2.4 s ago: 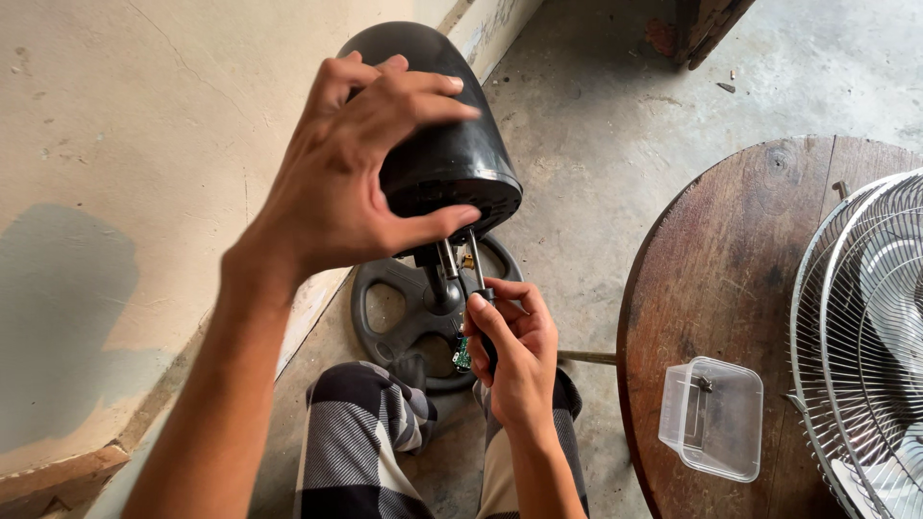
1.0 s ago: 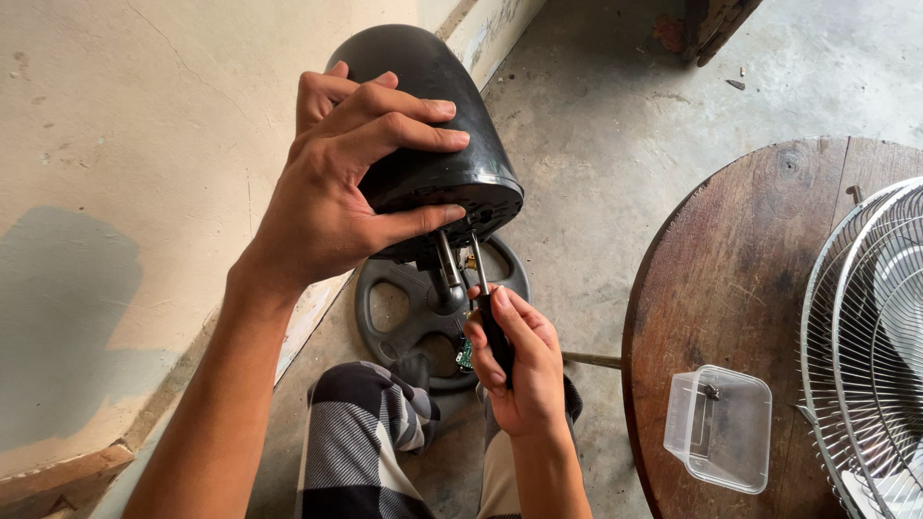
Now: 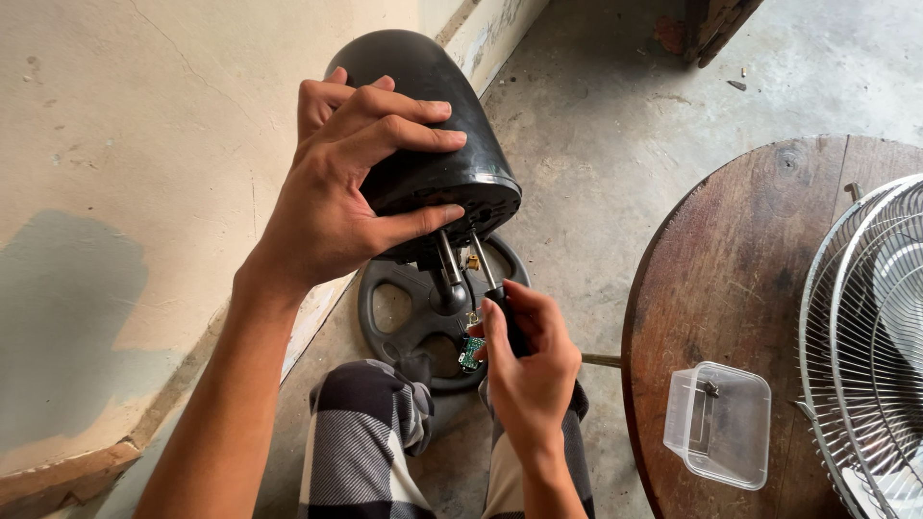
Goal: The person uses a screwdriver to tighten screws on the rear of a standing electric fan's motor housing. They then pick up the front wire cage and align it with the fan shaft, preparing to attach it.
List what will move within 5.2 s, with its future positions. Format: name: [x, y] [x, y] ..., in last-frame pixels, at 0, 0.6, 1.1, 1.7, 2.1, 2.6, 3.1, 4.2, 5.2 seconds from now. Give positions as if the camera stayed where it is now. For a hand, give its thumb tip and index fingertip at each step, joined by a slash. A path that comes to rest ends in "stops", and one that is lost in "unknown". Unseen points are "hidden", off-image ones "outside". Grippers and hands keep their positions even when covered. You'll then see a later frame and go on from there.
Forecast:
black-handled screwdriver: [496, 297] [493, 297] [491, 300] [493, 300] [493, 299] [492, 299] [490, 296] [491, 298] [554, 260]
standing fan with black motor housing: [424, 143] [424, 140] [422, 141] [424, 143] [424, 141] [423, 140] [422, 141] [421, 140] [399, 140]
left hand: [461, 220]/[459, 156] [460, 218]/[459, 156] [460, 219]/[458, 158] [459, 218]/[458, 157] [458, 220]/[456, 155] [457, 217]/[456, 156] [457, 216]/[455, 156] [455, 217]/[453, 157] [392, 234]/[400, 158]
right hand: [487, 306]/[502, 285] [506, 298]/[494, 290] [513, 296]/[488, 296] [517, 293]/[496, 284] [486, 309]/[501, 288] [487, 306]/[502, 285] [492, 305]/[493, 290] [511, 297]/[489, 303] [526, 249]/[515, 235]

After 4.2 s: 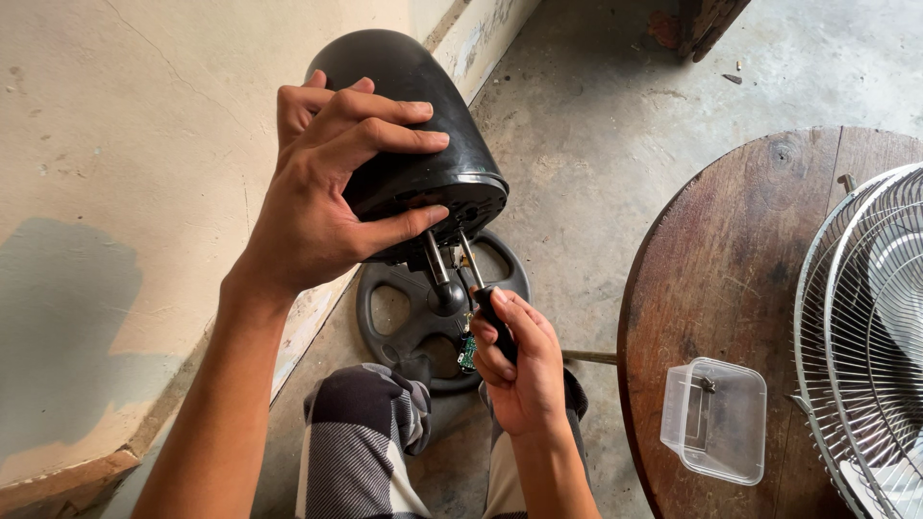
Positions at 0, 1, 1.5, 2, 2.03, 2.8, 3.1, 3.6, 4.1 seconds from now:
black-handled screwdriver: [485, 297] [547, 257] [495, 251] [492, 263] [493, 264] [492, 244] [495, 262] [518, 242] [503, 246]
standing fan with black motor housing: [407, 140] [383, 140] [378, 146] [381, 159] [380, 159] [377, 153] [386, 157] stops
left hand: [444, 216]/[439, 156] [381, 235]/[385, 159] [384, 242]/[380, 159] [403, 237]/[382, 166] [405, 236]/[383, 167] [388, 251]/[303, 156] [391, 247]/[340, 186] [380, 235]/[330, 165] [381, 241]/[328, 169]
right hand: [505, 295]/[483, 302] [518, 247]/[507, 233] [458, 240]/[471, 188] [451, 249]/[469, 204] [452, 249]/[471, 204] [426, 261]/[468, 193] [436, 251]/[474, 206] [446, 255]/[488, 195] [456, 249]/[475, 210]

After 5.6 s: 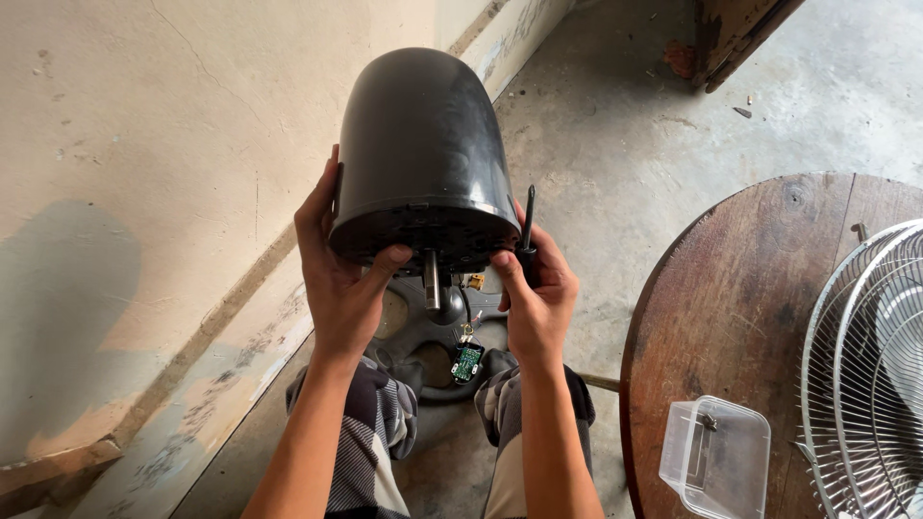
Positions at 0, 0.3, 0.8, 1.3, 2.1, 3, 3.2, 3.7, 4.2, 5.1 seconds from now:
black-handled screwdriver: [526, 249] [530, 255] [534, 262] [542, 301] [478, 347] [490, 336] stops
left hand: [410, 253]/[332, 165] [409, 258]/[328, 175] [408, 265]/[326, 166] [427, 291]/[351, 239] [470, 329]/[474, 309] [478, 334]/[485, 310] [480, 333]/[487, 310] [471, 328]/[484, 302] [478, 332]/[490, 304] [470, 326]/[483, 313]
right hand: [495, 248]/[513, 208] [504, 250]/[509, 229] [493, 259]/[512, 230] [530, 302]/[529, 268] [474, 352]/[485, 317] [482, 360]/[470, 348] [482, 360]/[472, 348] [467, 367]/[480, 346] [471, 370]/[482, 349] [477, 362]/[462, 352]

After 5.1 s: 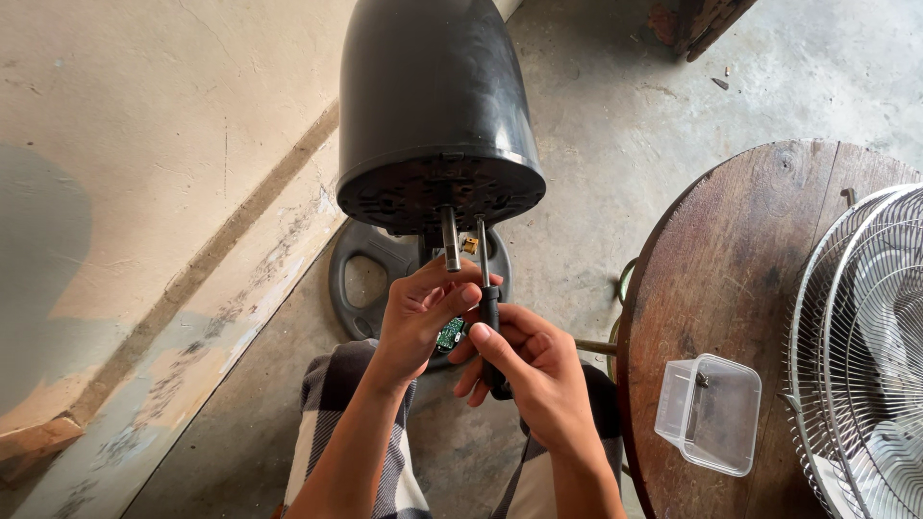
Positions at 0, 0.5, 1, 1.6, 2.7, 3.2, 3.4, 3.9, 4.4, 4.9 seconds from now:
black-handled screwdriver: [490, 301] [498, 297] [515, 290] [519, 289] [518, 281] [515, 283] stops
left hand: [473, 290]/[485, 279] [473, 288]/[501, 275] [386, 240]/[389, 242] [452, 166]/[488, 121] [441, 160]/[488, 127] stops
right hand: [482, 327]/[463, 317] [514, 308]/[471, 315] [543, 294]/[496, 310] [509, 297]/[519, 287] [520, 289]/[508, 287] [526, 284]/[499, 291] [527, 283]/[495, 295] [532, 282]/[496, 302] [536, 281]/[503, 310] [535, 277]/[504, 306]

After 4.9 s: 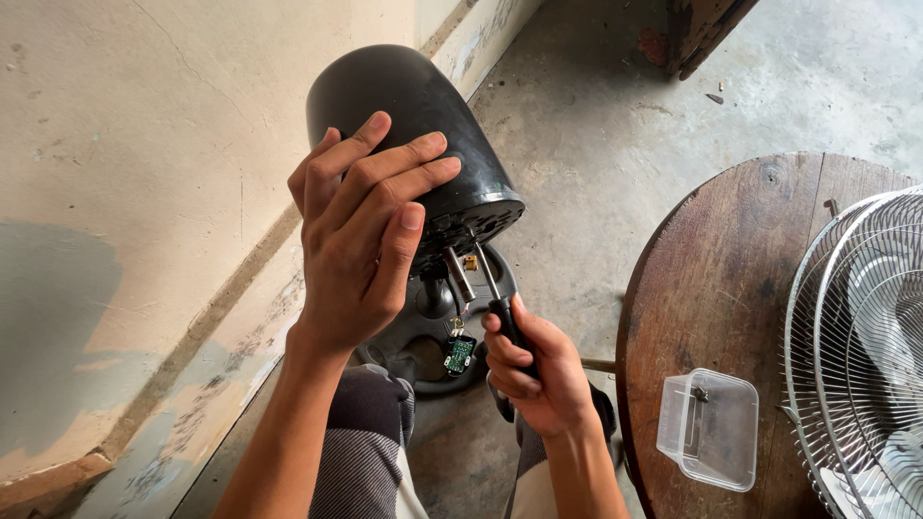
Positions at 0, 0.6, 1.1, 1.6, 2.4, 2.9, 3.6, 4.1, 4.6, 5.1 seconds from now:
right hand: [523, 298]/[494, 327] [497, 317]/[515, 302] [501, 313]/[507, 301] [512, 311]/[501, 314] [526, 299]/[486, 322] [504, 317]/[517, 293] [508, 312]/[499, 291] [521, 306]/[490, 307] [519, 300]/[489, 308] [488, 314]/[503, 295]

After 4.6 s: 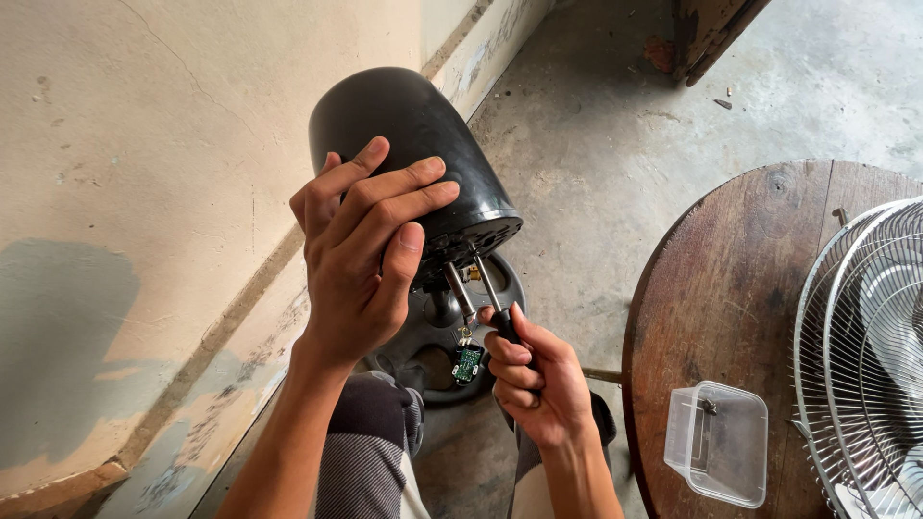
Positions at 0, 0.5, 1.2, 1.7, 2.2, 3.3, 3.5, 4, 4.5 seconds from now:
right hand: [520, 307]/[490, 315] [489, 322]/[504, 302] [494, 320]/[492, 304] [517, 314]/[486, 312] [522, 306]/[491, 309] [507, 318]/[501, 303] [513, 313]/[494, 307] [519, 311]/[491, 325] [520, 310]/[489, 327]

